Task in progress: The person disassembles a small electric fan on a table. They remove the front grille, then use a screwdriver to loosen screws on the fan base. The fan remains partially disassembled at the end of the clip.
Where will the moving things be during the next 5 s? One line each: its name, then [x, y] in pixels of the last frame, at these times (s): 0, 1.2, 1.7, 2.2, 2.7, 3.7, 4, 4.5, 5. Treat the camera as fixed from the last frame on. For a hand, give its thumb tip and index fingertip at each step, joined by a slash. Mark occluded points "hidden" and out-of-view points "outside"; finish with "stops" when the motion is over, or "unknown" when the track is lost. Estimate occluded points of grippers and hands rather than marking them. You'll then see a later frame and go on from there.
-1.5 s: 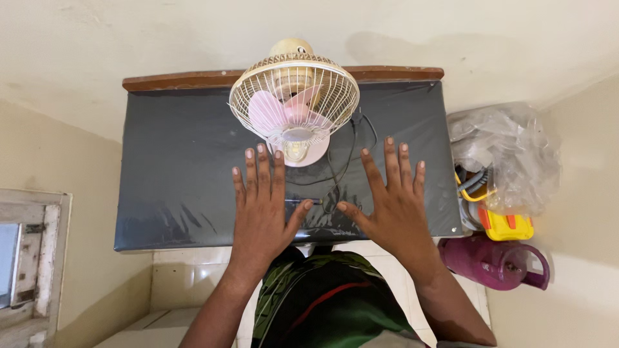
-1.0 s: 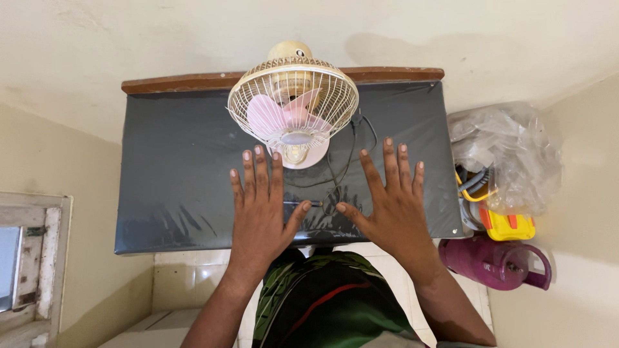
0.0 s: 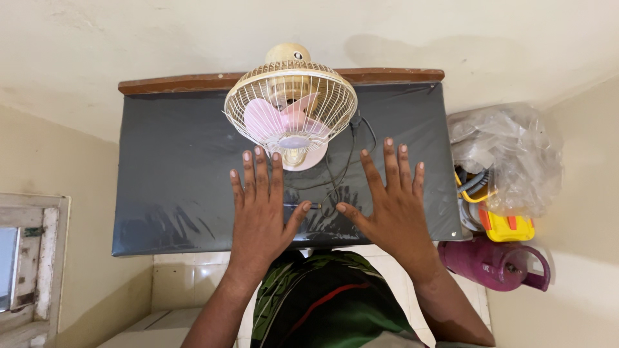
small cream plastic clip: hidden hidden hidden hidden hidden [241, 174] [191, 178] [141, 175] [144, 175]
left hand: [310, 204]/[274, 157] [294, 197]/[261, 157] [263, 196]/[233, 163] [252, 196]/[227, 165] [263, 192]/[244, 162] [230, 181]/[228, 170] [179, 186]/[171, 176] [123, 182]/[117, 175] [126, 183]/[123, 175]
right hand: [337, 208]/[364, 153] [333, 193]/[332, 182] [307, 161]/[309, 152] [304, 156]/[305, 151] [304, 156]/[303, 148] [236, 177]/[235, 170] [186, 182]/[185, 174] [128, 177]/[129, 171] [131, 177]/[132, 174]

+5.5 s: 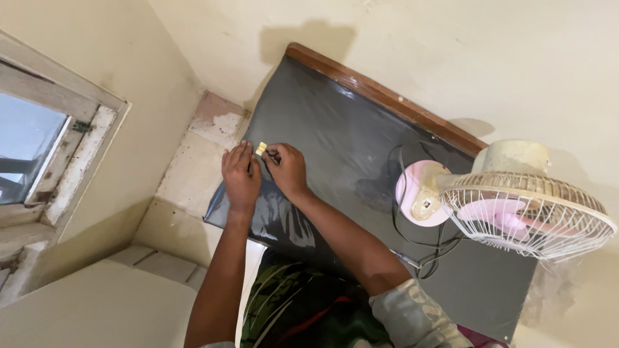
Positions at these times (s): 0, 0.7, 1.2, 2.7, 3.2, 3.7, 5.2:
small pink-bladed table fan: [515, 203] [515, 203] [515, 203] [512, 207] [514, 207] [527, 207] [535, 214]
left hand: [252, 156]/[251, 145] [372, 200]/[382, 184] [514, 213]/[527, 188] [524, 207]/[531, 196] [518, 205]/[523, 202] [502, 211]/[497, 196] [548, 208]/[550, 190]
right hand: [262, 155]/[269, 150] [395, 249]/[402, 245] [568, 275]/[580, 272] [593, 240]/[590, 231] [599, 242]/[595, 234] [618, 250]/outside [592, 267]/[618, 270]

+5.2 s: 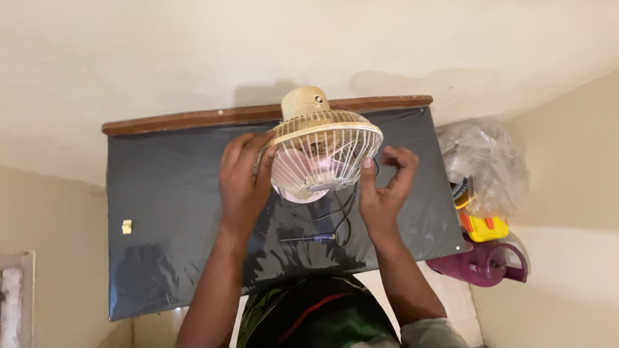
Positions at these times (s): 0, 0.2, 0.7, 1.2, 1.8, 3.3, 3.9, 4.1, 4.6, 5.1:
small pink-bladed table fan: [321, 147] [326, 150] [352, 160] [356, 168] [352, 171] [350, 165] [344, 164] [333, 160] [330, 152] [318, 154]
left hand: [273, 149]/[268, 134] [281, 151]/[277, 137] [358, 137]/[351, 120] [382, 145]/[369, 133] [378, 146]/[357, 142] [380, 146]/[370, 132] [377, 142]/[366, 131] [345, 126]/[342, 109] [286, 153]/[287, 126] [276, 160]/[275, 130]
right hand: [367, 162]/[386, 152] [383, 168]/[390, 161] [377, 170]/[368, 164] [376, 159]/[364, 165] [363, 162]/[352, 164] [366, 169]/[356, 167] [371, 166]/[359, 167] [373, 164]/[364, 167] [360, 181]/[369, 178] [307, 170]/[310, 161]

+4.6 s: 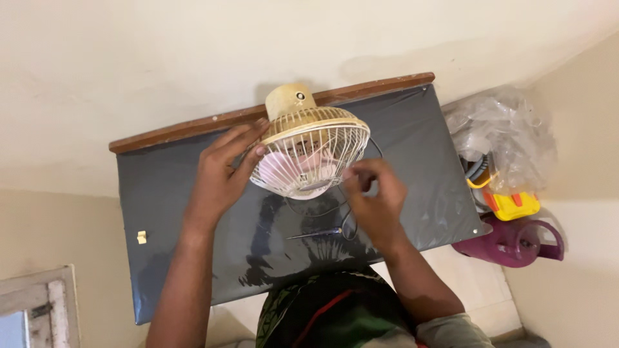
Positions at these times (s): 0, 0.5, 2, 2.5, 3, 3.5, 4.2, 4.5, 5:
small pink-bladed table fan: [308, 145] [297, 147] [286, 144] [288, 142] [280, 148] [280, 145] [301, 138] [301, 136] [311, 140]
left hand: [265, 149]/[264, 123] [258, 157]/[254, 128] [252, 152]/[248, 133] [250, 151]/[246, 133] [229, 155]/[235, 136] [235, 180]/[232, 155] [247, 177]/[250, 155] [248, 176]/[252, 155] [235, 144]/[230, 119]
right hand: [345, 171]/[353, 167] [286, 165]/[287, 156] [281, 160]/[289, 154] [289, 157]/[297, 155] [286, 169]/[297, 166] [284, 169]/[292, 165] [348, 161]/[379, 121] [358, 158]/[372, 140] [368, 164]/[365, 162]

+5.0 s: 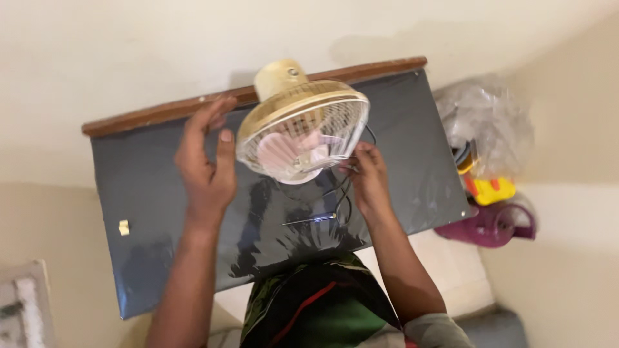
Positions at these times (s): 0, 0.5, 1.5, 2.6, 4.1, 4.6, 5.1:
small pink-bladed table fan: [302, 124] [312, 145] [299, 142] [305, 140] [272, 114] [262, 116] [270, 112]
left hand: [232, 129]/[224, 102] [371, 103]/[357, 100] [357, 122]/[355, 121] [364, 102]/[343, 104] [213, 172]/[211, 160] [214, 170]/[211, 160] [213, 169]/[205, 156]
right hand: [360, 147]/[356, 145] [341, 151]/[334, 153] [322, 156]/[326, 154] [329, 159]/[335, 159] [256, 189]/[253, 170] [249, 192]/[252, 168] [264, 161]/[258, 159]

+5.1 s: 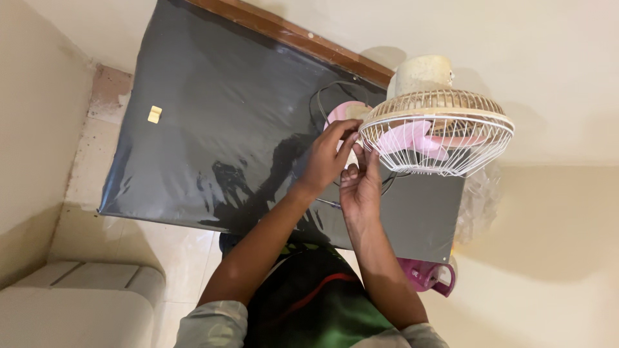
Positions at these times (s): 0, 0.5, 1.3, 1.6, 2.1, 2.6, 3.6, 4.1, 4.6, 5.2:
small pink-bladed table fan: [432, 123] [435, 125] [431, 126] [426, 123] [418, 122] [410, 119] [382, 127] [419, 145] [398, 126] [395, 120]
left hand: [356, 135]/[357, 121] [356, 136]/[359, 126] [356, 146]/[356, 128] [353, 143]/[352, 130] [344, 141]/[344, 129] [336, 137]/[340, 127] [334, 129]/[339, 116] [510, 152]/[505, 143] [430, 141]/[434, 120] [427, 143]/[433, 131]
right hand: [378, 151]/[367, 143] [376, 155]/[368, 149] [374, 169]/[369, 164] [371, 169]/[372, 157] [367, 157]/[361, 152] [361, 163]/[356, 149] [396, 177]/[392, 174] [404, 164]/[397, 157] [401, 152]/[391, 153] [385, 145]/[383, 148]

